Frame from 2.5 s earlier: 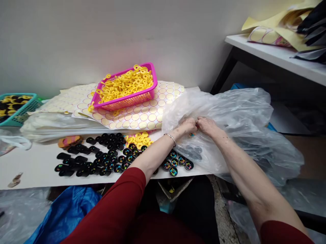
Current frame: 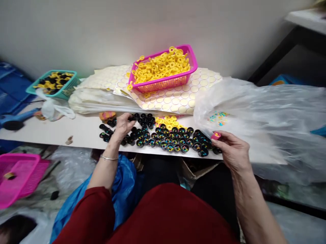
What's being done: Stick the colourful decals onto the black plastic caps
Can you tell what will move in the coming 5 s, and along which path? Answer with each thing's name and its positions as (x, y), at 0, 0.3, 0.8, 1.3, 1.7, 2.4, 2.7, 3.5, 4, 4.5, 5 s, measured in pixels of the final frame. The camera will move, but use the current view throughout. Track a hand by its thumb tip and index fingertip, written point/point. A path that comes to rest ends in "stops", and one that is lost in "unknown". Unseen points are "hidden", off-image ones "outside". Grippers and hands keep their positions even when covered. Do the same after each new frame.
small pink plastic scoop: (216, 136) (197, 144) (196, 152) (201, 154) (199, 153) (228, 126) (234, 119) (235, 115) (229, 114) (233, 119) (231, 120)
round black plastic cap: (131, 118) (167, 138) (191, 151) (196, 154) (196, 154) (132, 119) (134, 118) hidden hidden hidden hidden
left hand: (136, 121)/(134, 120) (171, 141)/(169, 132) (192, 156)/(193, 152) (201, 162)/(199, 153) (200, 164)/(201, 155) (134, 124)/(135, 118) (137, 125)/(136, 121) (224, 114)/(226, 116) (226, 111)/(228, 111) (217, 119)/(222, 119) (225, 118)/(223, 119)
right hand: (211, 140)/(216, 133) (193, 148)/(196, 141) (198, 153)/(191, 150) (205, 155)/(196, 151) (206, 153)/(195, 150) unknown

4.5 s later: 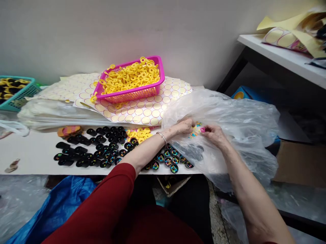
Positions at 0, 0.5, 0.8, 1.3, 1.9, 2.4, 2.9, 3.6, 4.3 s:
small pink plastic scoop: (203, 129) (202, 130) (202, 131) (198, 129) (199, 133) (193, 136) (199, 135) (169, 162) (160, 164)
left hand: (188, 130)/(193, 130) (196, 129)/(195, 129) (191, 129)/(192, 129) (195, 129)/(198, 127) (185, 135)/(189, 135) (188, 134)/(191, 136) unknown
right hand: (200, 130)/(201, 131) (198, 130)/(196, 130) (201, 131)/(199, 132) (195, 131)/(195, 131) (197, 134)/(197, 133) (191, 137)/(191, 138) (197, 138)/(203, 134) (163, 167)/(172, 157) (155, 169)/(163, 158)

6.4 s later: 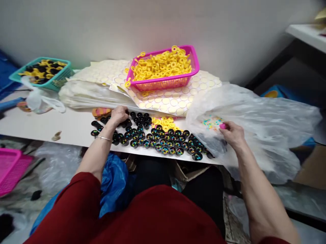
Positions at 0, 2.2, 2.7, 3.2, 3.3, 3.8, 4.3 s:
small pink plastic scoop: (223, 126) (212, 126) (216, 122) (216, 128) (215, 126) (218, 125) (219, 128)
translucent plastic bag of colourful bits: (247, 127) (258, 131) (256, 129) (258, 127) (260, 128) (257, 127) (258, 129)
left hand: (130, 117)/(129, 115) (215, 118)/(217, 118) (212, 117)/(212, 117) (215, 115)/(214, 114) (218, 117)/(218, 115) (201, 117)/(206, 114) (196, 117)/(200, 117)
right hand: (219, 125)/(218, 124) (212, 128)/(209, 127) (213, 123)/(215, 122) (216, 129)/(213, 129) (213, 129)/(211, 129) (215, 127)/(217, 125) (217, 130)/(216, 129)

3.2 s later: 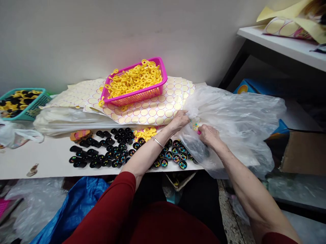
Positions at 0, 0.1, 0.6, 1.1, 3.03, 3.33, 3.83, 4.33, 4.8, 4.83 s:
small pink plastic scoop: (199, 131) (198, 130) (199, 129) (202, 131) (205, 129) (207, 128) (194, 154) (190, 165) (164, 171) (162, 170)
translucent plastic bag of colourful bits: (231, 128) (232, 129) (229, 128) (226, 133) hidden (216, 135) stops
round black plastic cap: hidden hidden hidden hidden hidden hidden hidden (117, 137) (146, 157) (150, 159)
left hand: (193, 121)/(192, 120) (196, 122)/(195, 120) (181, 124)/(185, 120) (174, 126)/(179, 125) unknown
right hand: (200, 133)/(197, 133) (196, 133)/(195, 133) (196, 132)/(199, 129) (201, 133)/(200, 132) (199, 131)/(203, 129) (200, 130)/(210, 127) (188, 158)/(196, 150) (186, 167)/(190, 161) (162, 175)/(163, 167) (161, 175)/(161, 168)

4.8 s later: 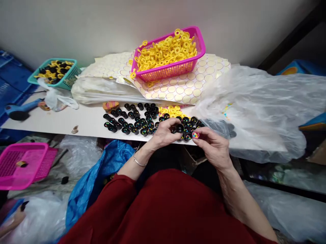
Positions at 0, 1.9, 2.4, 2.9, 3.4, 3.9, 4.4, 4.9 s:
small pink plastic scoop: (196, 135) (256, 167) (253, 164) (250, 157) (262, 109) (259, 96) (309, 68) (273, 75)
translucent plastic bag of colourful bits: (255, 111) (255, 111) (255, 111) (255, 111) (264, 111) (257, 113) (268, 103) (291, 92)
right hand: (194, 138)/(194, 134) (259, 168)/(255, 160) (253, 165)/(250, 157) (251, 157)/(251, 152) (256, 110)/(256, 110) (253, 95)/(257, 97) (298, 66)/(303, 70) (270, 75)/(265, 81)

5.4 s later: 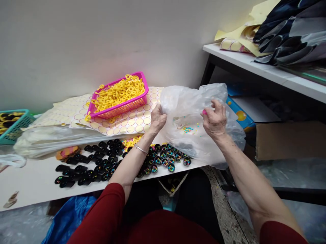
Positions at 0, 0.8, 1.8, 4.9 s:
small pink plastic scoop: (205, 112) (193, 129) (193, 127) hidden
left hand: (164, 115)/(165, 108) (183, 132)/(186, 131) (184, 125)/(188, 124) (86, 155)/(93, 149)
right hand: (201, 113)/(201, 113) (195, 129)/(192, 131) (189, 127)/(191, 127) unknown

